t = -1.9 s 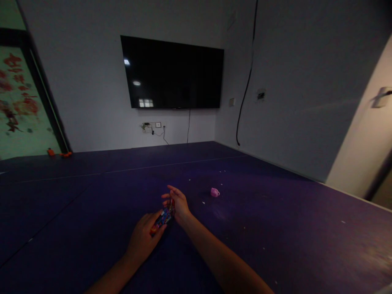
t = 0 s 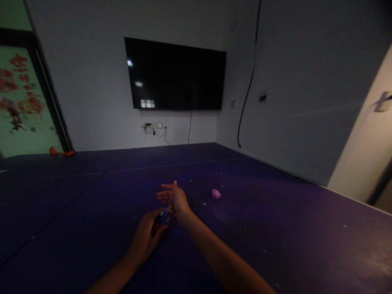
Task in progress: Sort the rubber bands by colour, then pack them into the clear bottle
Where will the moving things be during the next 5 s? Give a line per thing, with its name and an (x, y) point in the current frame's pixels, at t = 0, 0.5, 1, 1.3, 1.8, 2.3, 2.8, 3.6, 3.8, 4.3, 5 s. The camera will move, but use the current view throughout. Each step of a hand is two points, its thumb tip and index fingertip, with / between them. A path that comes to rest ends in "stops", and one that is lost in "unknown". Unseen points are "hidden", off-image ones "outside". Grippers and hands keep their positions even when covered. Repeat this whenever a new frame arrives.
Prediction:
clear plastic bottle: (164, 217) (163, 218) (164, 218) (165, 218) (154, 212) (154, 209) (152, 209) (154, 211) (152, 206) stops
left hand: (165, 225)/(164, 212) (164, 226)/(164, 212) (164, 229)/(164, 212) (164, 227)/(163, 212) (157, 218)/(154, 205) stops
right hand: (175, 179)/(161, 188) (164, 185)/(153, 199) (173, 179)/(151, 199) (179, 178)/(158, 193) (152, 200)/(150, 195) (157, 197)/(157, 186) (155, 192)/(152, 205) (172, 178)/(159, 198) (180, 178)/(172, 186) (173, 192)/(169, 186) (164, 224)/(165, 212)

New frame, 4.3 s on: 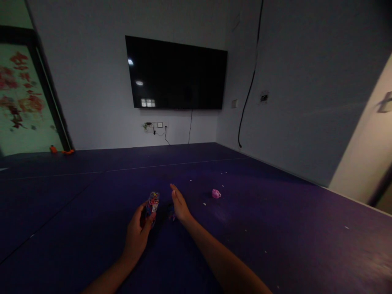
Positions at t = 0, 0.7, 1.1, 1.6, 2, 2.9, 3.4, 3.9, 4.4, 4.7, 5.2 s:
clear plastic bottle: (152, 206) (154, 206) (156, 208) (158, 209) stops
small clump of blue and purple rubber bands: (172, 216) (171, 215) (174, 213) hidden hidden (168, 214) (169, 212) (170, 211) (172, 209) (170, 201) (167, 202)
left hand: (154, 214)/(149, 203) (154, 215)/(151, 204) (157, 216)/(154, 206) (157, 216)/(155, 207) (157, 216)/(154, 207) (156, 216)/(154, 206) (156, 217)/(154, 206) (157, 217)/(155, 206) (158, 218)/(156, 208) stops
right hand: (173, 192)/(169, 185) (163, 223)/(164, 211) (165, 219)/(175, 210) (169, 212)/(169, 214) (171, 210)/(171, 210) (162, 222)/(161, 211) (166, 218)/(168, 214) (171, 213)/(169, 213) (175, 206)/(168, 208) (170, 199)/(166, 200) (166, 200)/(165, 193)

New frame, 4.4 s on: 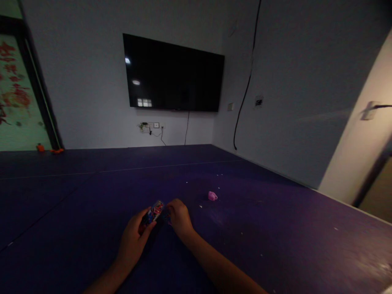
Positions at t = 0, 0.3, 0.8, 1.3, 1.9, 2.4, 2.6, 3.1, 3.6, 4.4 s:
small clump of blue and purple rubber bands: (168, 212) (167, 204) (164, 205) (163, 201) (160, 202) hidden hidden hidden hidden hidden
right hand: (171, 209)/(164, 211) (166, 202)/(162, 203) (163, 203)/(162, 196) (162, 197)/(162, 193) (159, 203)/(159, 189) (165, 185)/(159, 188) (162, 187)/(155, 187) (162, 195)/(158, 185) (168, 222)/(164, 217) (167, 221)/(162, 222)

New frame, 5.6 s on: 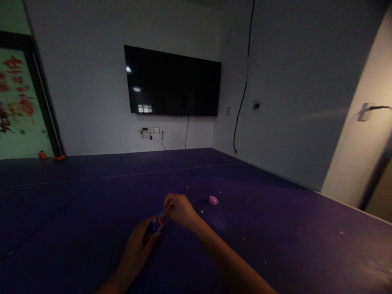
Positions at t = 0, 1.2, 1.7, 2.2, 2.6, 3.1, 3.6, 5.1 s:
clear plastic bottle: (157, 224) (154, 218) (155, 218) (155, 217) (155, 218) (153, 216) (153, 217) (150, 229)
left hand: (158, 233)/(158, 219) (153, 227)/(151, 216) (153, 227)/(151, 216) (154, 228)/(152, 216) (154, 228)/(152, 215) (152, 226)/(150, 213) (152, 227)/(150, 215) (157, 237)/(152, 224)
right hand: (169, 213)/(164, 210) (187, 222)/(182, 222) (168, 228)/(160, 227) (165, 229)/(159, 224) (173, 204)/(167, 205) (170, 204)/(162, 205) (165, 223)/(163, 222) (155, 230)/(151, 219)

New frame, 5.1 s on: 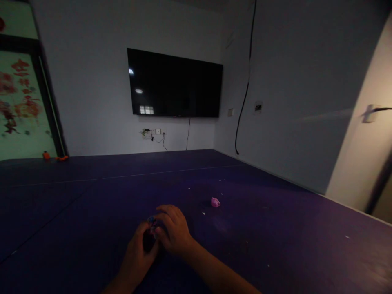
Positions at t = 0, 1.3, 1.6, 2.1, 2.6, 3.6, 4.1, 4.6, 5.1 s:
clear plastic bottle: (152, 230) (157, 224) (160, 224) (161, 231) (161, 231) (162, 229) (163, 231) (215, 189) (246, 207)
pink bottle cap: (215, 203) (197, 198) (165, 210) (167, 217) (167, 217) (167, 218) (169, 217) (224, 173) (248, 189)
left hand: (158, 238)/(153, 225) (156, 233)/(154, 214) (157, 235)/(159, 215) (159, 237)/(162, 218) (159, 237)/(162, 219) (159, 239)/(161, 222) (157, 239)/(162, 224) (162, 241)/(160, 217) (158, 240)/(158, 226)
right hand: (157, 231)/(153, 220) (197, 200)/(194, 198) (165, 215)/(159, 208) (165, 210)/(165, 211) (168, 210)/(176, 216) (163, 206)/(166, 216) (159, 227)/(160, 222) (215, 178)/(216, 169) (242, 192)/(241, 188)

